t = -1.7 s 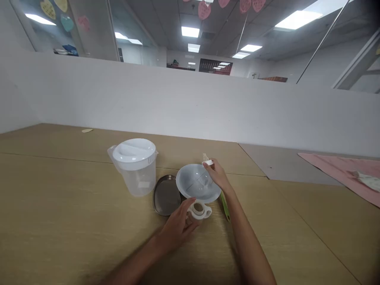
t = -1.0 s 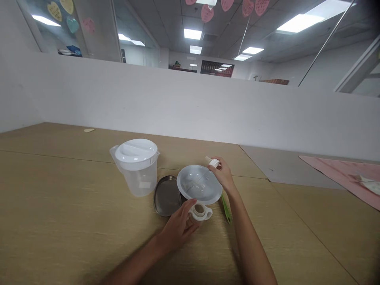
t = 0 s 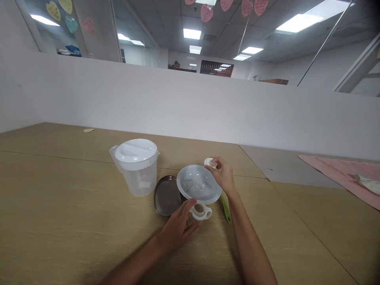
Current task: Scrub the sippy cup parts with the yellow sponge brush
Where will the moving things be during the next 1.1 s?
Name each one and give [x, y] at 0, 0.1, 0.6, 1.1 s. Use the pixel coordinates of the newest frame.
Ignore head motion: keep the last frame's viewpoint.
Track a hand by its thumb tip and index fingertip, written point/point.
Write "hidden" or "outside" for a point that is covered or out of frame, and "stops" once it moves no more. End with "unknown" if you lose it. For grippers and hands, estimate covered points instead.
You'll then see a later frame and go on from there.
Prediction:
white screw collar ring: [210, 163] [210, 163] [212, 164] [210, 178]
right hand: [206, 165]/[211, 164] [206, 166]/[211, 165] [208, 166]/[211, 163] [206, 182]/[204, 172]

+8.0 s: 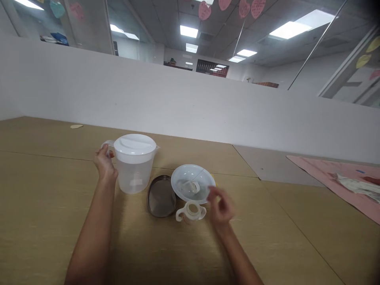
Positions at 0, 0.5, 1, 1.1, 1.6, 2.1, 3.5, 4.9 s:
yellow sponge brush with green handle: hidden [214, 201] [217, 186] [216, 184] [217, 177] [210, 179] [211, 180] [209, 182]
clear straw with white weighted end: [192, 179] [192, 179] [192, 179] [192, 179] [197, 174] [193, 177] [192, 166] [193, 163]
right hand: [205, 203]/[200, 193] [217, 193]/[216, 197] [217, 191]/[217, 195] [218, 190]/[218, 194] [218, 185]/[217, 187] [213, 191]/[212, 189] stops

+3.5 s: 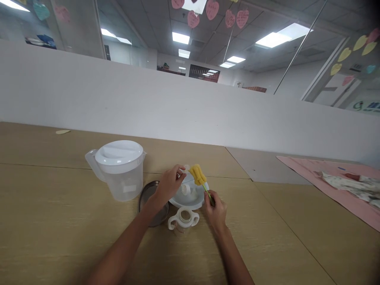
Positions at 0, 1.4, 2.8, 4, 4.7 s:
yellow sponge brush with green handle: [204, 184] [202, 186] [195, 190] [196, 187] [197, 187]
clear straw with white weighted end: [184, 171] [185, 168] [179, 165] [149, 196] [146, 199]
left hand: [186, 175]/[187, 172] [185, 169]/[183, 169] [182, 164]/[181, 164] [157, 187]/[157, 188] [181, 189]/[176, 189]

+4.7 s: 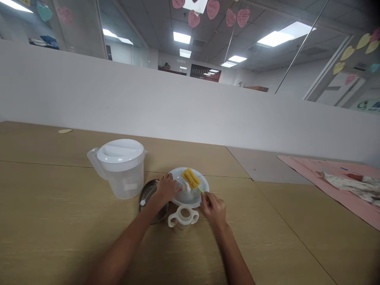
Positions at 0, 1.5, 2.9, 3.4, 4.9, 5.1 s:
yellow sponge brush with green handle: [197, 186] [198, 192] [198, 195] [203, 190] [202, 192] [199, 191]
clear plastic dome cap: [180, 184] [187, 184] [187, 186] [191, 184] [191, 185] [188, 185]
left hand: [181, 188]/[176, 188] [188, 191]/[194, 175] [191, 194]/[197, 179] [190, 192]/[194, 177] [190, 194]/[194, 178] [189, 197]/[195, 181]
right hand: [203, 196]/[203, 196] [206, 199]/[205, 198] [201, 200]/[206, 210] [203, 196]/[205, 206] [203, 196]/[203, 201] [201, 197]/[202, 201]

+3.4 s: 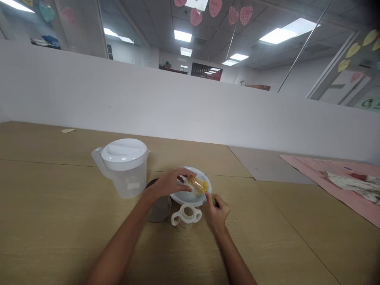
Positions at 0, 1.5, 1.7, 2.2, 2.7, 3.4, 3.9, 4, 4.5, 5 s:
yellow sponge brush with green handle: [205, 189] [204, 191] [201, 190] [203, 194] [204, 190] [202, 196] [205, 191] [203, 191] [200, 197] [203, 192]
left hand: [193, 191]/[196, 176] [193, 193]/[197, 176] [192, 196]/[197, 179] [193, 190]/[197, 174] [195, 194]/[199, 179] [193, 192]/[197, 177] [195, 195]/[200, 179] [195, 196]/[200, 181] [196, 202]/[199, 183] [195, 198]/[200, 181]
right hand: [206, 195]/[208, 204] [205, 195]/[205, 199] [203, 196]/[204, 199] [204, 198]/[204, 200] [203, 195]/[202, 197] [202, 199]/[206, 209] [204, 194]/[204, 204] [203, 194]/[204, 205] [202, 200]/[205, 206] [203, 196]/[206, 208]

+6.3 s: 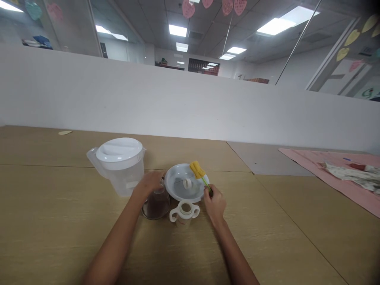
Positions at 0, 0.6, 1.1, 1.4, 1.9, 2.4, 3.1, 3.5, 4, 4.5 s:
yellow sponge brush with green handle: [203, 177] [208, 172] [206, 173] [206, 173] [201, 175] [195, 182] [199, 176] stops
translucent silicone spout: hidden hidden hidden [192, 186] [189, 169] [189, 167] [148, 201] [149, 204] [153, 207] hidden
left hand: [164, 187]/[173, 177] [190, 189]/[192, 185] [194, 192]/[195, 192] [197, 190]/[196, 188] [188, 171]/[187, 169] [188, 167]/[185, 165] [151, 198]/[149, 196] [151, 204]/[154, 199] [154, 204]/[159, 199] [185, 184]/[186, 180]
right hand: [207, 187]/[205, 190] [208, 187]/[210, 179] [207, 188]/[208, 181] [207, 188]/[209, 181] [204, 192]/[204, 184] [200, 196]/[199, 189] [203, 192]/[203, 187] stops

